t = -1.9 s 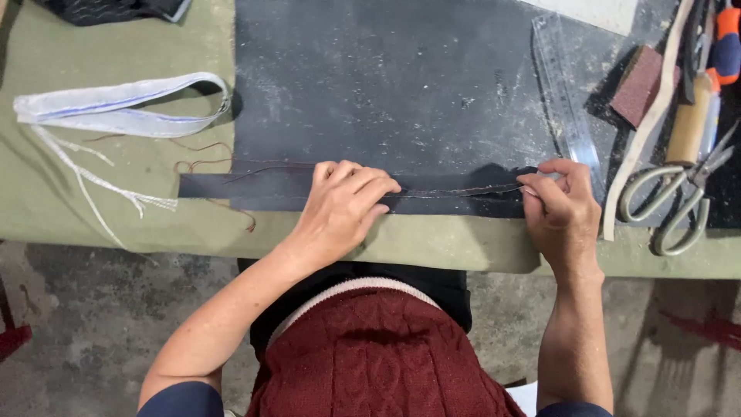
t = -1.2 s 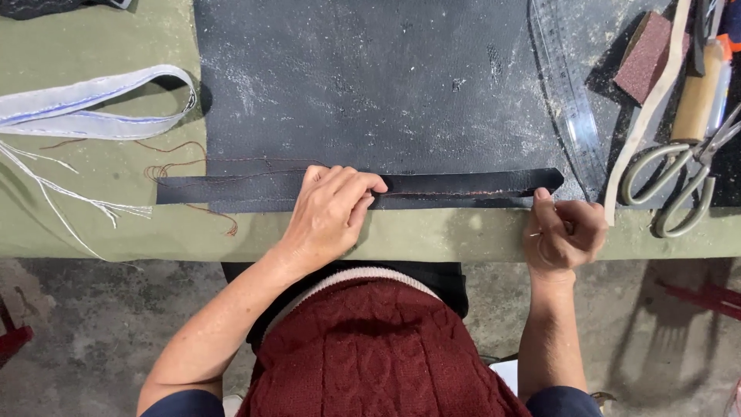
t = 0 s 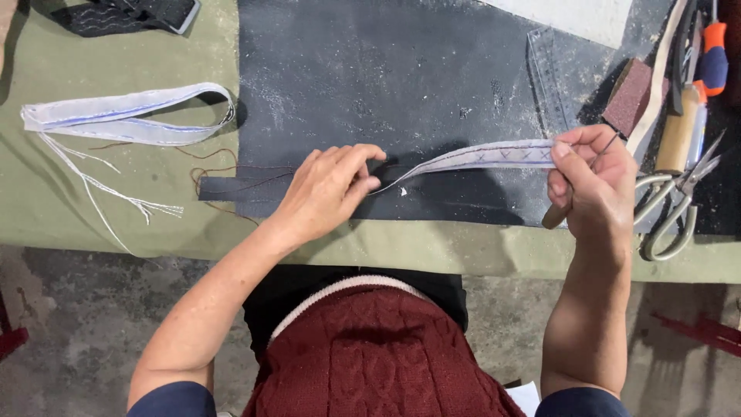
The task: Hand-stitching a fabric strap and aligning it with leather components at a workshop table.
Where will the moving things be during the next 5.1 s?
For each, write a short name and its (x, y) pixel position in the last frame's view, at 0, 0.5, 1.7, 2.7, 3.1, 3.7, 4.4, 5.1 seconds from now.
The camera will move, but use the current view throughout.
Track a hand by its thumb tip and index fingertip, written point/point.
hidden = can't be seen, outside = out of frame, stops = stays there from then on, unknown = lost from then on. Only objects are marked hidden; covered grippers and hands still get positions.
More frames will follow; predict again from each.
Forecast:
black and white leather strap: (388, 188) (385, 169) (376, 154) (401, 151) stops
stitching awl with brass handle: (570, 195) (559, 198) (441, 139) (435, 161) (445, 159) (448, 159) (438, 156) (436, 151)
left hand: (374, 180)/(380, 161) (365, 177)/(379, 161) (410, 175)/(418, 164) (413, 148)/(417, 131) (416, 158)/(413, 117) (421, 157)/(412, 110) (424, 161)/(407, 110) (416, 155)/(421, 123)
right hand: (557, 145)/(561, 148) (544, 149)/(548, 147) (455, 144)/(441, 141) (445, 170)/(438, 171) (457, 169)/(453, 168) (460, 167)/(458, 168) (456, 164)/(451, 169) (452, 161)/(447, 170)

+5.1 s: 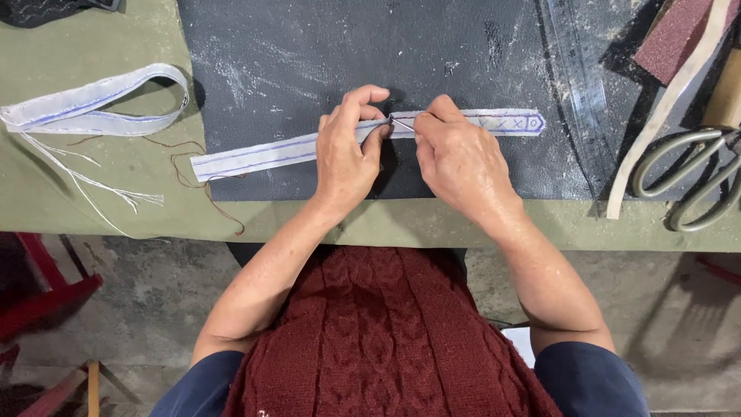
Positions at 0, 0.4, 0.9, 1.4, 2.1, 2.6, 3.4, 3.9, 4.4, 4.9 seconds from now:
black and white leather strap: (370, 127) (375, 129) (383, 133) (379, 136) (367, 144) (394, 179) (385, 198) (383, 193) (391, 189) (386, 168)
stitching awl with brass handle: (408, 126) (408, 125) (407, 127) (404, 128) (399, 128) (415, 148) (422, 178) (419, 188) (433, 186) (393, 156)
brown thread: (191, 180) (191, 180) (191, 180) (191, 180) (191, 180) (191, 180) (207, 170) (210, 167) (202, 170) (280, 167)
left hand: (390, 129)/(386, 96) (383, 126)/(388, 117) (384, 129)/(390, 141) (382, 130)/(385, 147) (378, 134)/(377, 149) (400, 154)/(412, 122) (336, 111)/(367, 115) (338, 105)/(366, 106) (360, 132)/(383, 125) (392, 187)/(349, 93)
right hand: (426, 137)/(421, 147) (426, 130)/(414, 139) (426, 131)/(410, 137) (426, 139)/(406, 150) (417, 139)/(415, 148) (424, 154)/(413, 154) (415, 170)/(407, 168) (408, 184)/(389, 165) (424, 170)/(413, 157) (416, 172)/(401, 158)

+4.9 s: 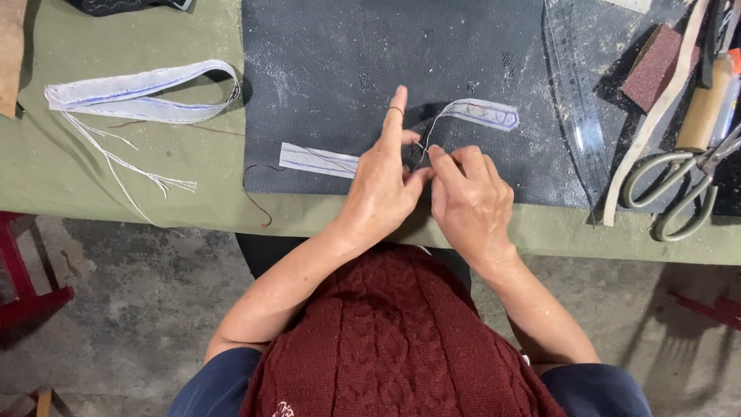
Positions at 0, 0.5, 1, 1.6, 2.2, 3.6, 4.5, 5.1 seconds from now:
black and white leather strap: (419, 160) (424, 151) (423, 178) (421, 163) (422, 131) (419, 170) (402, 169) (403, 169)
stitching awl with brass handle: (425, 151) (417, 159) (427, 185) (441, 175) hidden (471, 185) (422, 177) (417, 171)
brown thread: (318, 156) (320, 156) (321, 156) (319, 146) (311, 138) (281, 133) stops
left hand: (424, 177)/(397, 89) (395, 168)/(397, 87) (409, 182)/(423, 102) (413, 161)/(433, 106) (405, 140)/(426, 143) (415, 171)/(423, 122) (390, 163)/(417, 92) (394, 154)/(416, 87)
right hand: (445, 165)/(432, 153) (445, 170)/(429, 160) (446, 188)/(427, 184) (450, 185)/(428, 171) (433, 179)/(426, 130) (446, 172)/(446, 167) (427, 185)/(408, 182) (422, 182)/(409, 175)

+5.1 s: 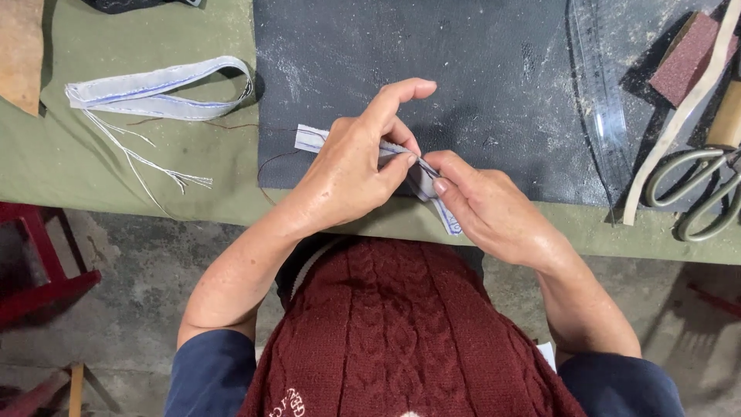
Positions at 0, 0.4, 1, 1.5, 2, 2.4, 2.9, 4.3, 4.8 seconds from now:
black and white leather strap: (417, 171) (407, 150) (424, 186) (431, 178) (428, 177) (423, 189) (429, 205) (445, 182) (441, 178)
stitching awl with brass handle: (431, 173) (430, 157) (425, 163) (460, 185) (483, 196) (489, 209) (488, 219) (456, 184) (450, 195)
brown thread: (295, 134) (295, 134) (295, 134) (295, 134) (295, 134) (273, 147) (285, 156) (360, 145) (359, 141)
left hand: (408, 157)/(431, 89) (404, 157)/(426, 94) (416, 176)/(421, 188) (421, 185)/(436, 147) (435, 175)/(433, 169) (405, 173)/(409, 173) (448, 194)/(471, 186) (468, 209)/(452, 132) (439, 200)/(456, 124)
right hand: (436, 184)/(423, 175) (433, 166)/(423, 162) (433, 171)/(428, 182) (450, 176)/(441, 172) (474, 192)/(487, 179) (473, 202)/(463, 206) (474, 206)/(463, 214) (483, 205)/(461, 183) (456, 196)/(446, 191)

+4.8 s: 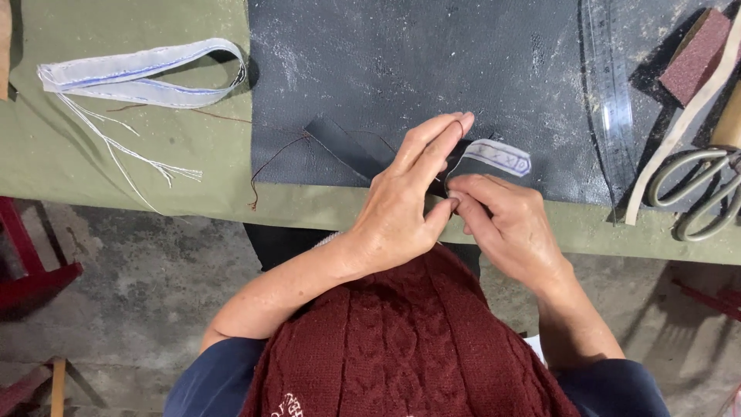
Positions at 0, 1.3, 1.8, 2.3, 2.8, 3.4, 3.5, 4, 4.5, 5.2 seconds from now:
black and white leather strap: (446, 176) (415, 137) (374, 149) (376, 153) (425, 165) (470, 143) (465, 143) (449, 148) (436, 172) (419, 210)
stitching awl with brass handle: (454, 195) (451, 160) (401, 113) (388, 134) (445, 150) (486, 130) (481, 129) (454, 128) (467, 173) (459, 226)
brown thread: (359, 136) (299, 121) (308, 108) (315, 99) (315, 99) (335, 126) (334, 128) (294, 119) (289, 106) (289, 106)
left hand: (443, 199)/(465, 121) (407, 153)/(399, 64) (346, 108)/(354, 34) (381, 141)/(390, 118) (432, 173)/(430, 145) (489, 161)/(475, 109) (480, 151)/(469, 105) (438, 131)/(450, 101) (435, 148)/(443, 113) (429, 210)/(472, 154)
right hand: (459, 195)/(449, 189) (441, 151)/(441, 137) (407, 131)/(398, 101) (400, 146)/(392, 133) (466, 161)/(457, 170) (505, 154)/(489, 140) (503, 154)/(484, 132) (476, 151)/(463, 131) (481, 179)/(453, 164) (481, 230)/(440, 218)

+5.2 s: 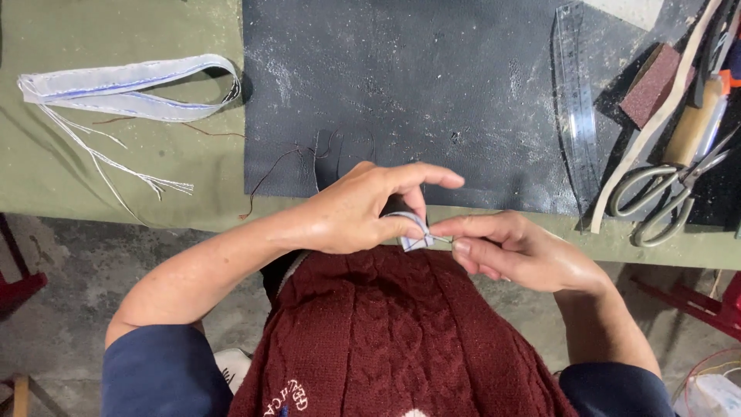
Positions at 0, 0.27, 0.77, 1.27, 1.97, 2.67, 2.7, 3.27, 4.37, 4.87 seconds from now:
black and white leather strap: (411, 229) (408, 249) (422, 239) (427, 204) (425, 160) (430, 157) (430, 158) (432, 160) (433, 177) (432, 178)
stitching awl with brass handle: (446, 241) (442, 260) (455, 251) (485, 216) (504, 224) (493, 227) (497, 225) (477, 233) (484, 220) (485, 221)
brown thread: (310, 148) (310, 148) (310, 148) (310, 148) (457, 197) (458, 202) (458, 201) (452, 209) stops
left hand: (421, 230)/(460, 179) (412, 253)/(457, 212) (432, 242)/(456, 193) (435, 208)/(444, 152) (431, 180)/(443, 168) (430, 180)/(446, 177) (430, 180)/(446, 178) (434, 183)/(450, 183) (434, 186)/(437, 167) (431, 187)/(433, 166)
right hand: (466, 245)/(429, 234) (461, 264)/(422, 256) (466, 255)/(443, 244) (471, 218)/(464, 181) (495, 220)/(480, 215) (485, 211)/(466, 211) (489, 211)/(471, 212) (467, 225)/(449, 226) (466, 207)/(455, 208) (466, 206)/(456, 211)

